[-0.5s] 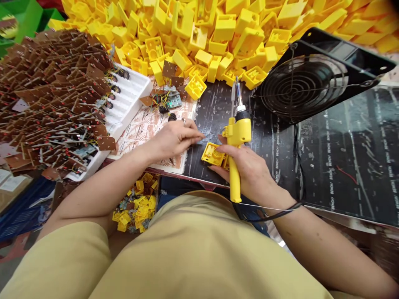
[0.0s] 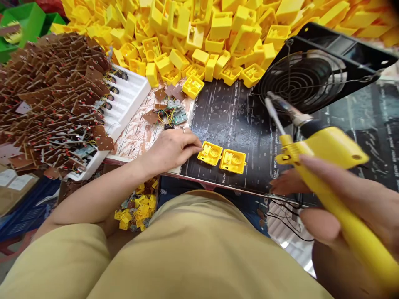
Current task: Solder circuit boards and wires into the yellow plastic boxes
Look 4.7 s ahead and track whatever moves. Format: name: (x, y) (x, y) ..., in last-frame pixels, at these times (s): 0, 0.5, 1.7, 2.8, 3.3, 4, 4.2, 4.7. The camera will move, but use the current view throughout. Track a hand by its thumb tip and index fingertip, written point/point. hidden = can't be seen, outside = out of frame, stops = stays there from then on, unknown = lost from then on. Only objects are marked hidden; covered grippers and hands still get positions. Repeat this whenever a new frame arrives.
yellow soldering gun: (321, 166) hidden (293, 193) hidden hidden (279, 147) (260, 147) (258, 144)
left hand: (201, 151)/(201, 152) (199, 146)/(198, 146) (201, 144)/(198, 144) (196, 150)/(197, 154) (196, 151)/(198, 155) (180, 105)/(173, 104) (167, 96)/(169, 97) (157, 88)/(155, 82)

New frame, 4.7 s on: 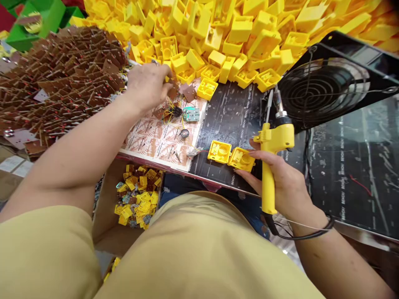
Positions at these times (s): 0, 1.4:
yellow soldering gun: (272, 147) (261, 150)
yellow plastic box half: (241, 159) (233, 163)
yellow plastic box half: (219, 151) (198, 134)
left hand: (172, 85)/(169, 79) (194, 184)/(190, 194)
right hand: (238, 172)/(248, 157) (234, 174)/(239, 157)

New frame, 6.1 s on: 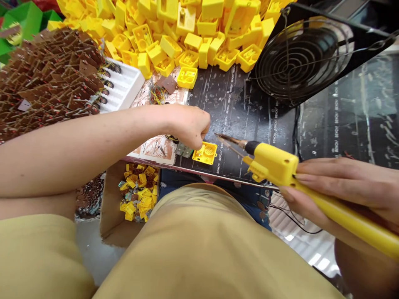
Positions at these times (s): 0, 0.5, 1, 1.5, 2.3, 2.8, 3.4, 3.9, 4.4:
yellow soldering gun: hidden hidden (270, 131) (185, 100) (265, 114) (283, 102) (270, 81) (193, 94) (198, 113)
yellow plastic box half: hidden hidden (179, 127) (182, 134) (216, 141) stops
yellow plastic box half: (187, 77) (187, 77) (187, 77) (187, 77) (187, 77) (197, 79) (208, 107) (188, 121) (191, 135)
green circuit boards joined by yellow wires: (183, 149) (184, 150) (174, 140) (174, 140) (192, 150) (192, 149) (192, 149) (186, 147) (184, 156)
tangle of wired brown circuit boards: (161, 90) (161, 90) (159, 92) (158, 93) (150, 89) stops

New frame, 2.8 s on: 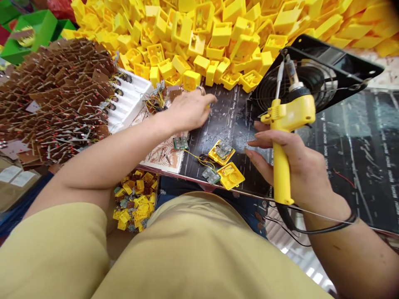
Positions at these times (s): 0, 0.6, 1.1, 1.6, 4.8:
yellow soldering gun: (285, 125) (275, 106) (202, 108) (207, 126) hidden
yellow plastic box half: (203, 94) (212, 120) (194, 132) (197, 146) (208, 150)
green circuit boards joined by yellow wires: (198, 159) (198, 159) (192, 157) (192, 166) (209, 169)
left hand: (209, 110)/(213, 102) (217, 131)/(213, 121) (175, 157)/(167, 151) (179, 158)/(186, 160) (199, 149)/(197, 149)
right hand: (244, 154)/(251, 139) (241, 140)/(246, 123) (194, 141)/(189, 121) (199, 154)/(193, 139) unknown

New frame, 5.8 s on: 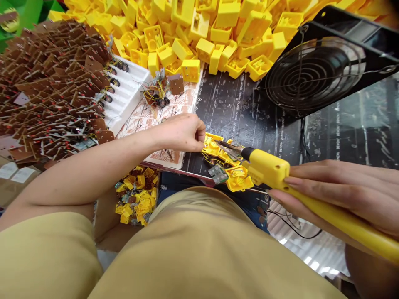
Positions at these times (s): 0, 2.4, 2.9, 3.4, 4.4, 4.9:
yellow soldering gun: (290, 183) hidden hidden (324, 148) (267, 141) (232, 128)
yellow plastic box half: hidden hidden hidden (208, 141) (201, 159) (207, 148)
yellow plastic box half: hidden hidden hidden (221, 135) (229, 160) (222, 154)
yellow plastic box half: hidden hidden (225, 83) (240, 117) (240, 117) hidden
yellow plastic box half: hidden hidden (205, 88) (200, 108) stops
tangle of wired brown circuit boards: (160, 90) (160, 90) (160, 90) (160, 90) (166, 95) (157, 49)
left hand: (197, 147)/(197, 147) (175, 102)/(166, 79) (217, 78)/(210, 57) (207, 146)/(208, 136) (178, 119)/(192, 110) outside

